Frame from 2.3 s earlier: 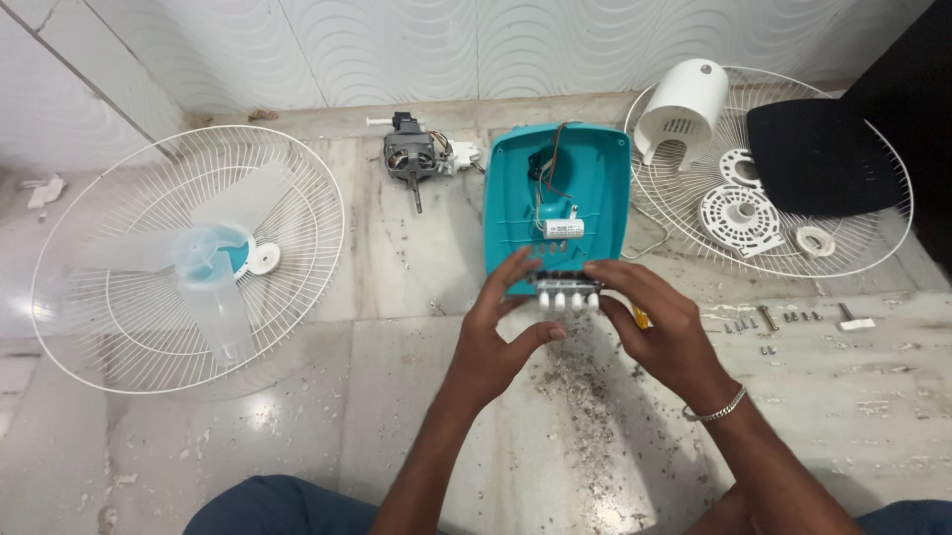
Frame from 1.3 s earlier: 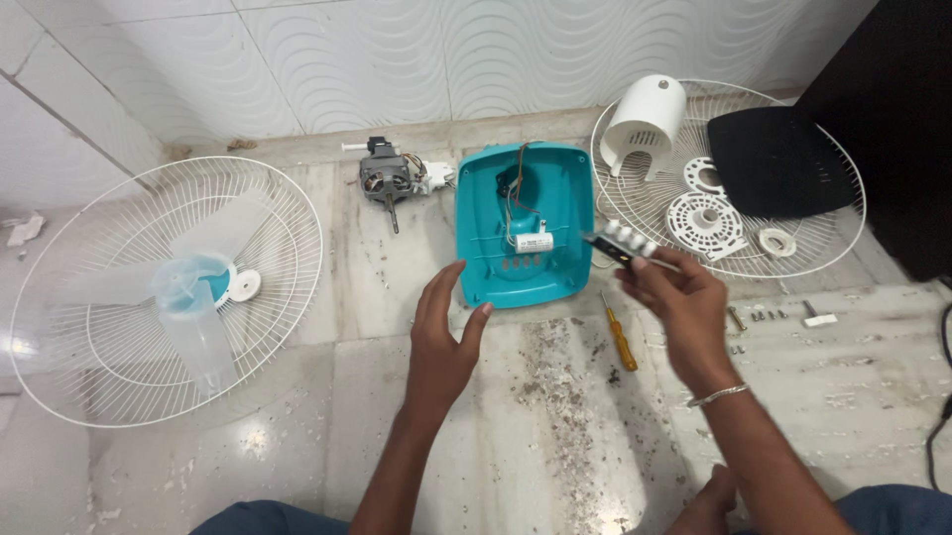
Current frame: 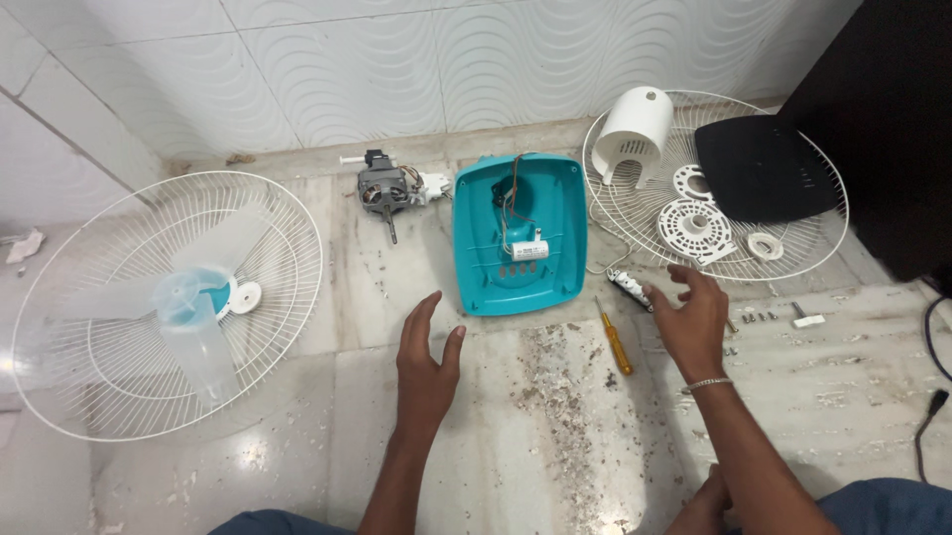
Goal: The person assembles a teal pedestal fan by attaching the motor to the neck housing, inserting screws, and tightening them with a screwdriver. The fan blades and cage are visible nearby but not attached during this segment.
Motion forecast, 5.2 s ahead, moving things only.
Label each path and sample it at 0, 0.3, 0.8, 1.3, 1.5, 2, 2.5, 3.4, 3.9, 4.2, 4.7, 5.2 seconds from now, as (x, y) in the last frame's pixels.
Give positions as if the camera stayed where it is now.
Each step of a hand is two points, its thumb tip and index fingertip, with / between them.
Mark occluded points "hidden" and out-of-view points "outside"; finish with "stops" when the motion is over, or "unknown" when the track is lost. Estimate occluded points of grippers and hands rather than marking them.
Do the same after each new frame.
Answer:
teal fan base with neck: (519, 233) (519, 233) (519, 233) (525, 229) (524, 227) (533, 205) (525, 201) (513, 199) (529, 209) stops
fan motor with white bracket: (390, 187) (390, 187) (390, 187) (390, 187) (390, 187) (390, 187) (368, 204) (357, 260) stops
left hand: (459, 329)/(436, 294) (452, 332)/(430, 297) (425, 309)/(400, 272) (408, 295)/(381, 259) (399, 299)/(373, 262) (389, 258)/(348, 242) (362, 256)/(366, 261) (374, 323)/(377, 317) (361, 341)/(353, 329) (359, 340)/(348, 321) (470, 271)/(444, 242) (535, 205)/(504, 203)
right hand: (646, 287)/(668, 269) (647, 267)/(666, 246) (564, 266)/(585, 230) (431, 258)/(506, 203) (458, 265)/(498, 203) (505, 268)/(524, 202) (510, 274)/(522, 212) (542, 278)/(553, 241) (574, 291)/(578, 264) (633, 297)/(642, 265) (599, 294)/(604, 261) (599, 296)/(602, 262)

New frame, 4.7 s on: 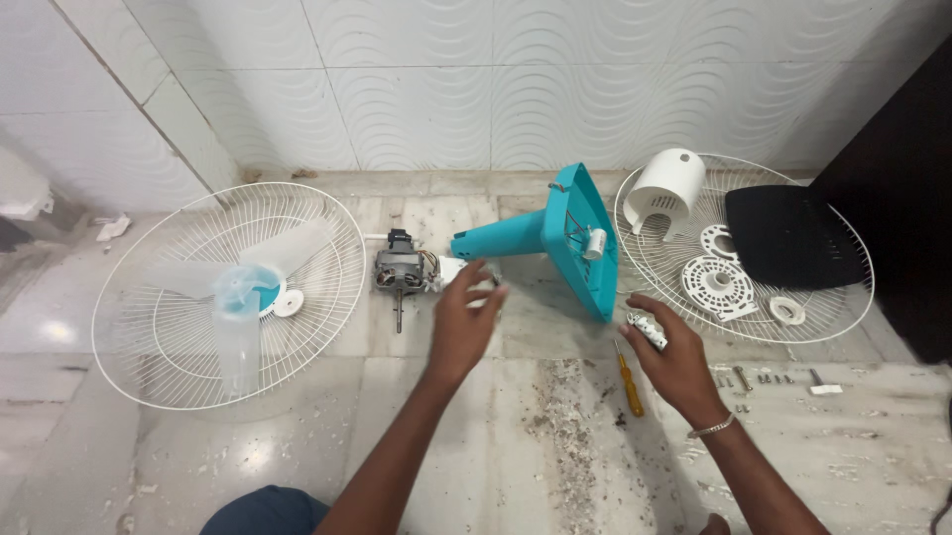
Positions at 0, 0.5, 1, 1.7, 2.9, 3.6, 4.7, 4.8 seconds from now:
fan motor with white bracket: (403, 269) (403, 269) (403, 269) (403, 269) (399, 274) (407, 303) stops
left hand: (502, 291)/(482, 262) (570, 239)/(541, 234) (569, 209)/(545, 209) (421, 308)/(416, 290) (400, 318)/(409, 320) (415, 356)/(425, 357) (460, 326)/(452, 287) (459, 324)/(449, 291)
right hand: (621, 329)/(629, 299) (621, 332)/(627, 300) (578, 353)/(596, 299) (589, 347)/(603, 303) (586, 318)/(619, 274) (612, 369)/(628, 328) (592, 346)/(605, 309) (594, 342)/(609, 306)

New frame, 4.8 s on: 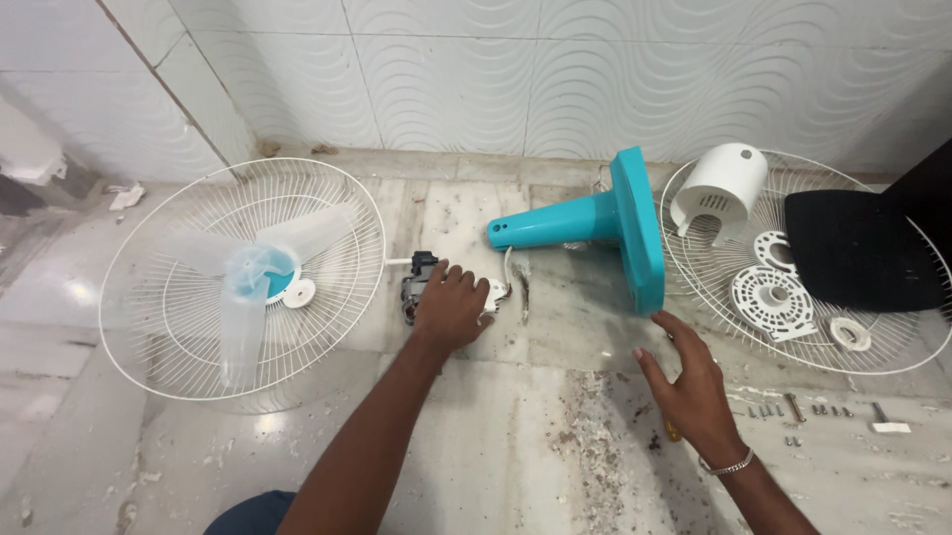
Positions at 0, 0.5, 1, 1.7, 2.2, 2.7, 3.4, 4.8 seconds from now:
teal fan base with neck: (613, 224) (613, 224) (612, 224) (613, 239) (640, 233) (632, 239) (637, 239) (627, 239)
left hand: (488, 321)/(480, 286) (494, 325)/(480, 280) (484, 335)/(483, 287) (476, 341)/(475, 298) (477, 314)/(465, 265) (478, 317)/(470, 265) (483, 322)/(476, 271) (489, 318)/(483, 271)
right hand: (638, 355)/(657, 316) (637, 345)/(663, 302) (627, 304)/(645, 283) (630, 323)/(657, 293) (658, 312)/(673, 294) (663, 320)/(685, 283) (667, 316)/(685, 288) (659, 305)/(673, 295)

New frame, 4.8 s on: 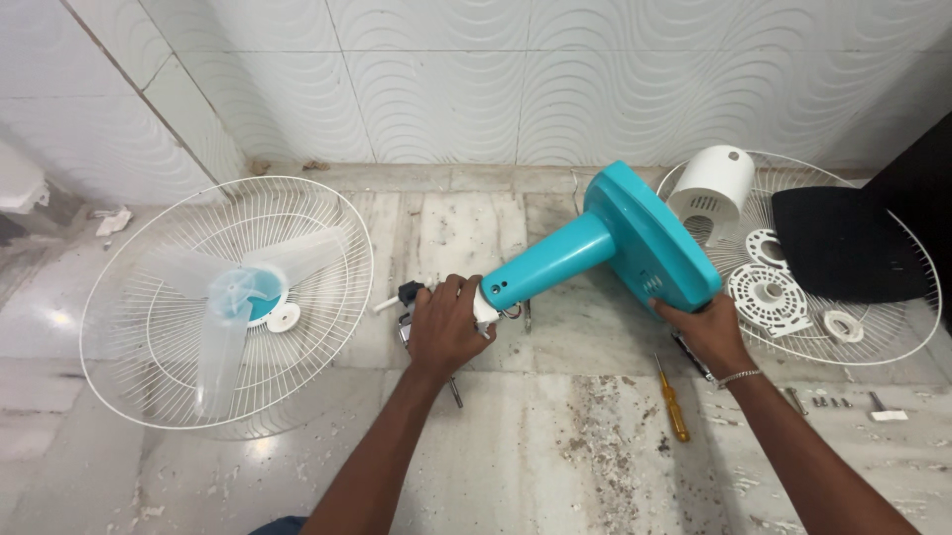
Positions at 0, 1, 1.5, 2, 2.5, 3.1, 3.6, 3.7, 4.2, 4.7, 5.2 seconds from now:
fan motor with white bracket: (434, 320) (441, 321) (439, 319) (438, 320) (438, 320) (439, 322) (444, 323) (447, 324) (454, 323) stops
left hand: (488, 327)/(480, 279) (520, 329)/(483, 284) (523, 327)/(484, 284) (522, 322)/(484, 284) (508, 308)/(484, 281) stops
right hand: (655, 305)/(668, 295) (658, 312)/(676, 318) (658, 310)/(674, 316) (658, 306)/(676, 320) (659, 308)/(675, 315) (656, 317)/(677, 322) (713, 339)/(745, 282) (755, 335)/(777, 288) (829, 378)/(827, 364) (794, 382)/(795, 372) (791, 381)/(799, 376)

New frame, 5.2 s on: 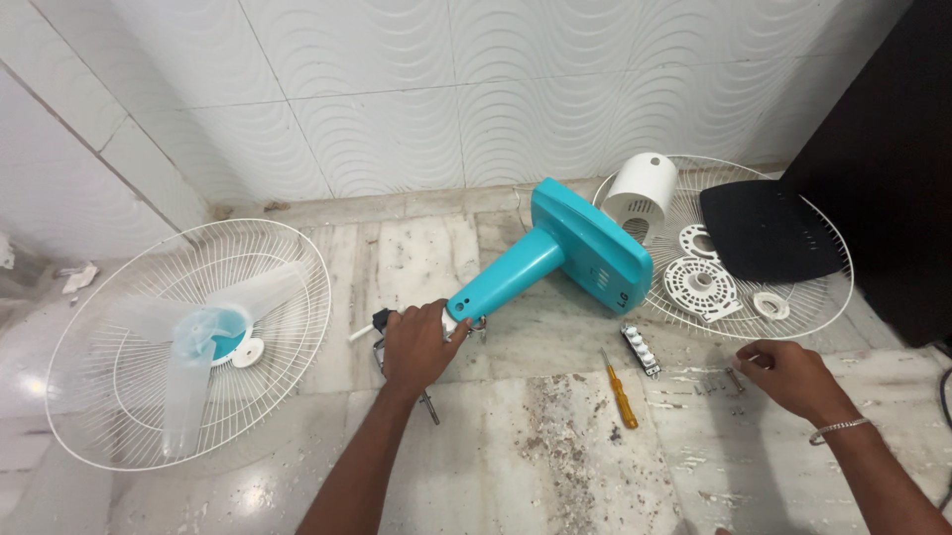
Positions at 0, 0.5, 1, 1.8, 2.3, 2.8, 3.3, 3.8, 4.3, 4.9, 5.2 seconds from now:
long metal bolt: (735, 380) (735, 380) (740, 373) (727, 298) (593, 351) (552, 380) (539, 382) stops
left hand: (468, 323)/(445, 307) (479, 329)/(443, 304) (487, 358)/(437, 287) (468, 369)/(430, 326) (505, 374)/(477, 336) (531, 385)/(528, 358) (533, 388)/(535, 377) (526, 383)/(525, 378) (528, 390)/(520, 369) (534, 392)/(532, 380) (532, 387)/(528, 392)
right hand: (736, 366)/(745, 361) (740, 363)/(746, 356) (738, 367)/(745, 355) (727, 305)/(734, 288) (604, 345)/(598, 332) (560, 371)/(547, 355) (557, 391)/(551, 376) stops

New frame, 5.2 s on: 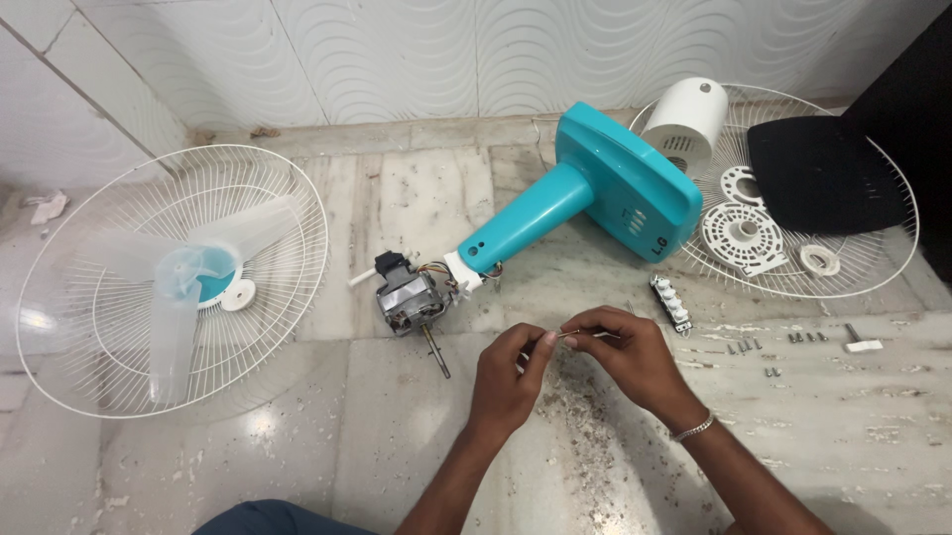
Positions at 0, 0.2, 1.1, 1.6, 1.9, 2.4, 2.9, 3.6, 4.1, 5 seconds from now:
fan motor with white bracket: (412, 299) (412, 299) (412, 299) (412, 299) (412, 299) (412, 299) (412, 299) (412, 299) (393, 289) (388, 289)
long metal bolt: (562, 336) (560, 338) (596, 309) (595, 309) (596, 308) (598, 299) (618, 290) (577, 301) (486, 244) hidden
left hand: (552, 338)/(547, 343) (548, 338)/(545, 357) (543, 371)/(555, 358) (559, 376)/(566, 356) (568, 397)/(572, 383) (575, 395)/(574, 374) (540, 343)/(529, 320) (502, 313)/(463, 244) (498, 316)/(456, 239) (498, 318)/(456, 241)
right hand: (571, 344)/(566, 332) (569, 347)/(566, 337) (607, 317)/(606, 307) (607, 318)/(605, 305) (607, 317)/(607, 304) (614, 305)/(616, 300) (630, 292)/(631, 281) (598, 300)/(593, 285) (489, 244)/(487, 232) (493, 262)/(470, 248)

